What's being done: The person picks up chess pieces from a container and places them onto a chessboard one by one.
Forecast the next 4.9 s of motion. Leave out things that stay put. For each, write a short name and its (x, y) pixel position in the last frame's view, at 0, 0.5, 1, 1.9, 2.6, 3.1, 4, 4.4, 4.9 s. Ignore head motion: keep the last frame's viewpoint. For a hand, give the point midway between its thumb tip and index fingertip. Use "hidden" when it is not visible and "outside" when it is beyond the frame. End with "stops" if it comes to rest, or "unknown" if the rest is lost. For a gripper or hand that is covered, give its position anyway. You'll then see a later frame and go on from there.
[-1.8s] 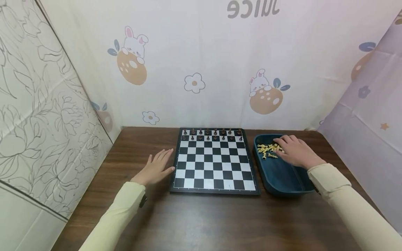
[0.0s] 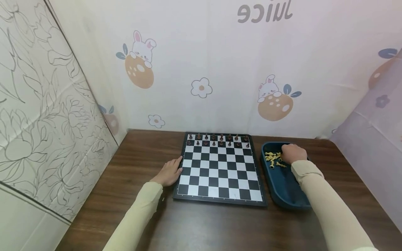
right hand: (291, 158) (291, 156) (296, 155) (303, 155) (292, 163) (283, 170) (263, 191) stops

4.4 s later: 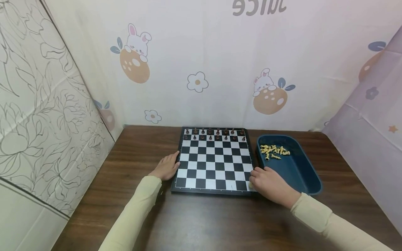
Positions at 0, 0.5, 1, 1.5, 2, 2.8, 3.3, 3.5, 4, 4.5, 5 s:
right hand: (259, 187) (259, 185) (268, 175) (284, 157) (288, 154) (286, 160) (286, 159) (286, 158) (286, 156) stops

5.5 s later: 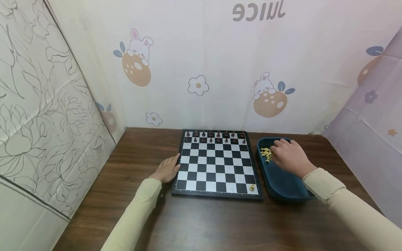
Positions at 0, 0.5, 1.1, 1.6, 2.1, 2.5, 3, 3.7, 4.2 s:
gold chess king: (272, 158) (255, 158) (237, 169) (226, 180) (222, 185) stops
right hand: (281, 156) (265, 157) (245, 168) (232, 179) (226, 184) (226, 185) (235, 181) (257, 166) (271, 157)

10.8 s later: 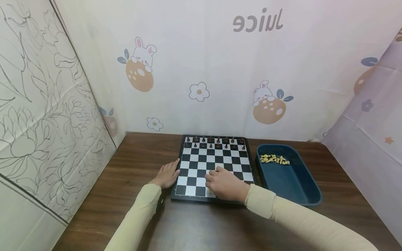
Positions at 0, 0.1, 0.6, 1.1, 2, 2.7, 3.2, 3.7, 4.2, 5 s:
right hand: (216, 190) (215, 190) (219, 187) (239, 171) (271, 153) (280, 158) (276, 162) stops

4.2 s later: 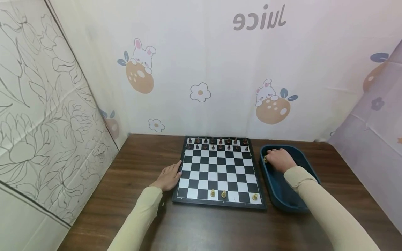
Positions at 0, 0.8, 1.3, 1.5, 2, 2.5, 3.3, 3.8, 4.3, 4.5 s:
gold chess bishop: hidden (273, 165) (273, 164) (272, 164) (261, 166) (247, 177) (234, 193) stops
right hand: (277, 163) (279, 164) (281, 164) (280, 163) (269, 166) (254, 177) (239, 193) (238, 195) (246, 188) (255, 183)

